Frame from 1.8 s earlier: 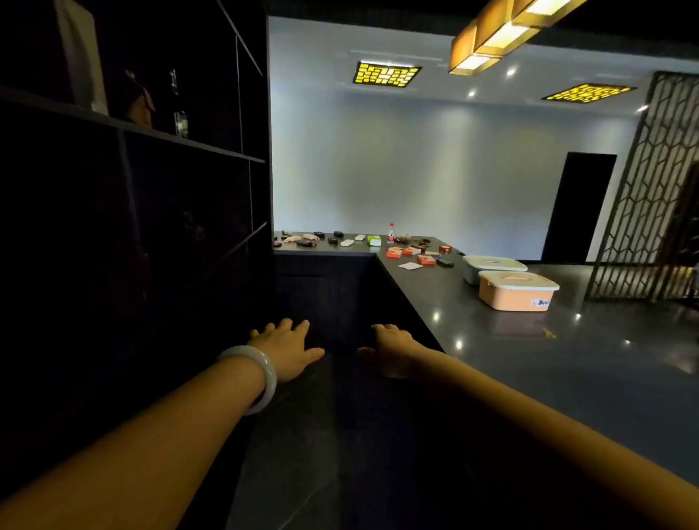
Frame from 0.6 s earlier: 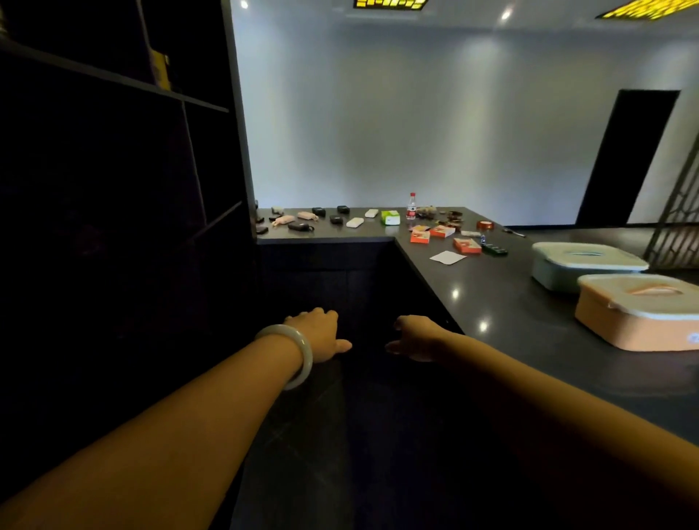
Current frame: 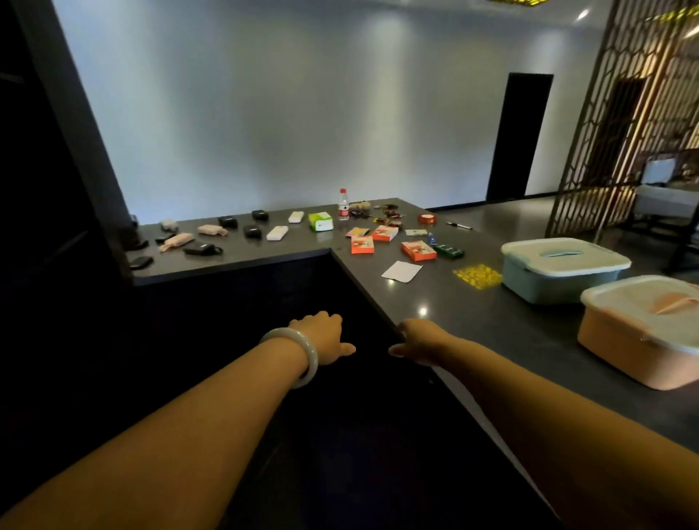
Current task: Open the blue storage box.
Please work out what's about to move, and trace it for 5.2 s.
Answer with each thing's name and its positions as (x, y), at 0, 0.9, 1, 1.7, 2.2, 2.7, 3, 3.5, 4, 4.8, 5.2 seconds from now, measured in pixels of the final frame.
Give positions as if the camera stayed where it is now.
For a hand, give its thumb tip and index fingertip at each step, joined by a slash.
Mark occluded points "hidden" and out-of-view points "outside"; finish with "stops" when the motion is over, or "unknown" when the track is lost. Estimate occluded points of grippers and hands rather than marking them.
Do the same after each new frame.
blue storage box: (555, 282) (555, 282) (555, 282) (555, 282) (524, 285) (479, 282) (438, 280) (392, 274) (381, 260) stops
cream lid with blue handle: (565, 256) (565, 256) (565, 256) (565, 256) (565, 271) (521, 280) (483, 286) (453, 297) (466, 310) stops
left hand: (355, 347)/(337, 325) (427, 255)/(429, 247) (438, 254)/(440, 247) (523, 239)/(522, 238) (540, 242)/(532, 248) (493, 242)/(488, 249) (452, 243)/(448, 250) (415, 246)/(412, 251) (415, 255)/(431, 249) stops
right hand: (389, 351)/(399, 337) (451, 267)/(470, 266) (464, 265)/(484, 265) (566, 252)/(589, 255) (585, 264)/(612, 277) (535, 263)/(561, 271) (492, 262)/(516, 270) (444, 258)/(471, 271) (401, 259)/(415, 261) (387, 273)/(391, 267) (417, 264)/(424, 257)

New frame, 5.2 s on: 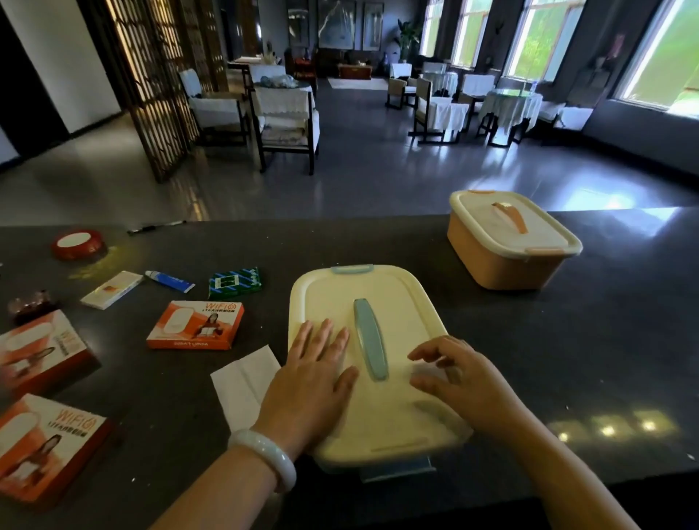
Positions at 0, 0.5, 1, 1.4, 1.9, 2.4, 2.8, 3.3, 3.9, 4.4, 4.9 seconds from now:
cream lid with blue handle: (371, 345) (371, 345) (371, 345) (371, 345) (371, 345) (392, 345) (396, 343) (500, 301) (595, 356) (573, 373) (573, 355)
left hand: (354, 362)/(346, 319) (405, 340)/(387, 304) (392, 298)/(366, 272) (393, 295)/(367, 271) (391, 297)/(366, 273) (387, 301)/(360, 268) (384, 339)/(341, 300) (478, 295)/(433, 247) (567, 359)/(515, 320) (544, 379)/(503, 346) (571, 393)/(547, 361)
right hand: (408, 381)/(408, 358) (427, 321)/(413, 288) (385, 272)/(382, 258) (382, 267)/(383, 273) (399, 257)/(401, 251) (445, 323)/(463, 291) (446, 323)/(457, 290) (556, 287)/(554, 252) (622, 348)/(620, 321) (585, 366)/(598, 337) (579, 339)/(588, 321)

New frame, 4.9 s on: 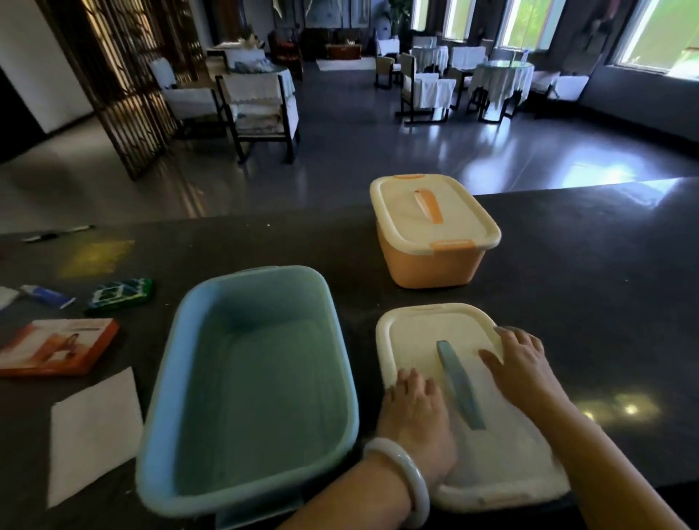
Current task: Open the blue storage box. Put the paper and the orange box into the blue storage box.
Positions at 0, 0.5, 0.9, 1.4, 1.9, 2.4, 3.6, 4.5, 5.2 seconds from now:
white paper: (94, 432) (94, 432) (94, 432) (93, 433) (114, 425) (63, 444) (42, 451) (230, 338) (255, 355)
orange WiFi box: outside outside outside outside outside outside outside (77, 352) (180, 306)
left hand: (448, 418)/(434, 377) (209, 354)/(210, 325) (21, 442)/(23, 413) (3, 486)/outside (17, 484)/outside outside outside (66, 411)/(53, 298) (192, 335)/(156, 267)
right hand: (480, 347)/(496, 324) (271, 308)/(275, 284) (78, 372)/(95, 340) (63, 428)/(104, 381) (97, 440)/(148, 390) (55, 455)/(90, 414) (45, 456)/(86, 416) (268, 316)/(264, 302) (278, 336)/(270, 325)

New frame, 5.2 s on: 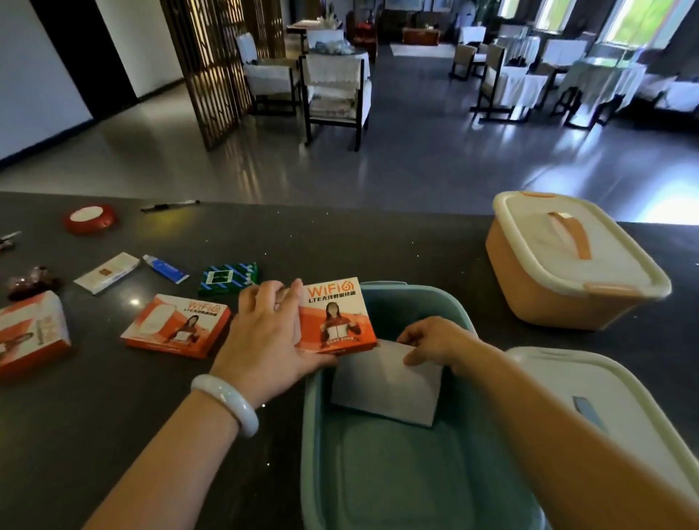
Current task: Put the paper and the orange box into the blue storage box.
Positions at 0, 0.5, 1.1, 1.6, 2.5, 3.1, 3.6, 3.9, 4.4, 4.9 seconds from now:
white paper: (388, 382) (376, 382) (372, 386) (368, 378) (398, 394) (398, 394) hidden hidden hidden hidden
orange WiFi box: (320, 318) (321, 311) (323, 314) (323, 316) (337, 322) (398, 356) (392, 376) stops
left hand: (339, 356)/(302, 273) (333, 350)/(301, 275) (332, 353)/(303, 277) (336, 353)/(301, 276) (353, 362)/(315, 276) (400, 382)/(388, 302) (397, 409)/(380, 334) (396, 410)/(383, 331) stops
right hand: (405, 362)/(393, 346) (396, 359)/(388, 345) (391, 398)/(376, 365) (396, 399)/(375, 360) (427, 327)/(410, 304) (450, 323)/(436, 289) (456, 326)/(435, 292) stops

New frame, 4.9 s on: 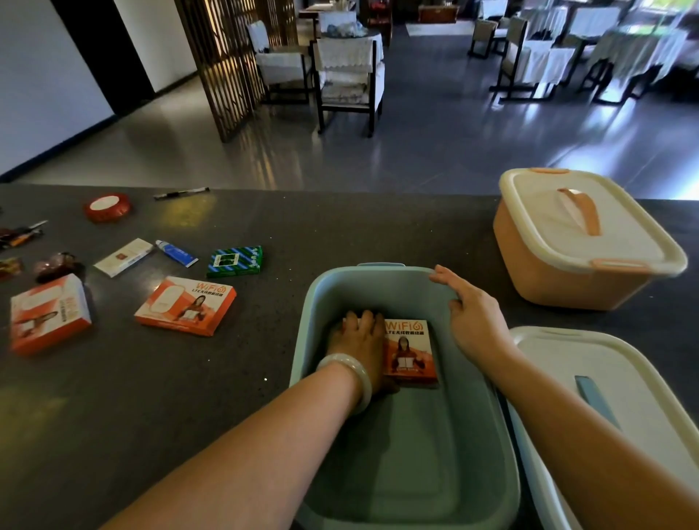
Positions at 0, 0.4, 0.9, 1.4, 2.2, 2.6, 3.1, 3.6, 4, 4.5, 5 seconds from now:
orange WiFi box: (49, 313) (49, 313) (49, 313) (49, 313) (49, 313) (43, 307) (67, 325) (88, 332) (98, 300) (264, 273) (391, 320)
orange WiFi box: (186, 305) (186, 305) (186, 305) (186, 305) (176, 312) (176, 312) (187, 319) (194, 329) (205, 275) (432, 252) (460, 256)
left hand: (395, 384)/(383, 309) (399, 388)/(385, 308) (340, 322)/(335, 279) (153, 350)/(139, 321) (135, 360)/(121, 324) (84, 317)/(58, 290) (85, 338)/(88, 303) (83, 356)/(113, 296) (115, 338)/(112, 273) (290, 332)/(274, 237) (395, 366)/(368, 276)
right hand: (452, 303)/(430, 270) (449, 304)/(431, 266) (420, 292)/(415, 257) (210, 306)/(212, 269) (140, 331)/(191, 280) (136, 333)/(192, 285) (147, 343)/(201, 291) (177, 363)/(208, 293) (178, 307)/(226, 244) (404, 286)/(464, 222) (442, 283)/(496, 231)

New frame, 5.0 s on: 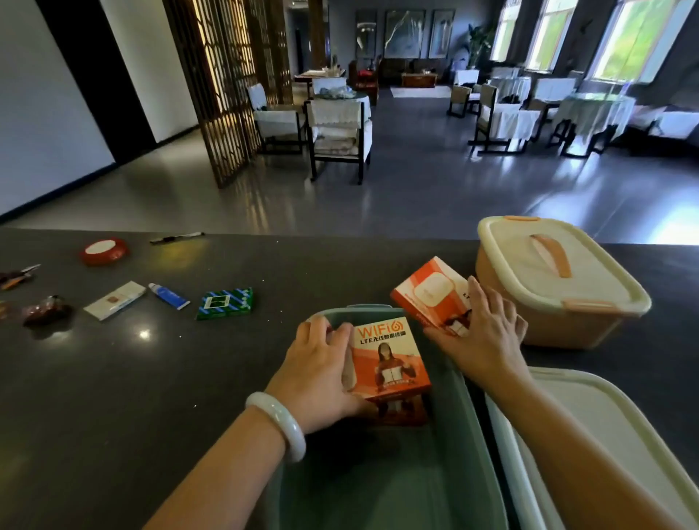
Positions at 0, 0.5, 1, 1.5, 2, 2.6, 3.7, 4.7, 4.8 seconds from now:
orange WiFi box: (376, 360) (382, 379) (384, 381) (382, 378) (346, 397) stops
orange WiFi box: (442, 297) (417, 297) (419, 297) (416, 296) (392, 301) (365, 368) stops
left hand: (382, 407)/(356, 317) (378, 411)/(369, 341) (380, 419)/(369, 340) (382, 419)/(368, 332) (316, 345)/(308, 326) (302, 342)/(304, 333) (303, 342)/(296, 335) stops
right hand: (426, 324)/(474, 274) (400, 320)/(439, 277) (402, 319)/(441, 279) (402, 320)/(441, 280) (383, 330)/(417, 275) (368, 401)/(364, 327) (373, 405)/(368, 329) (368, 404)/(357, 333) (368, 403)/(358, 333)

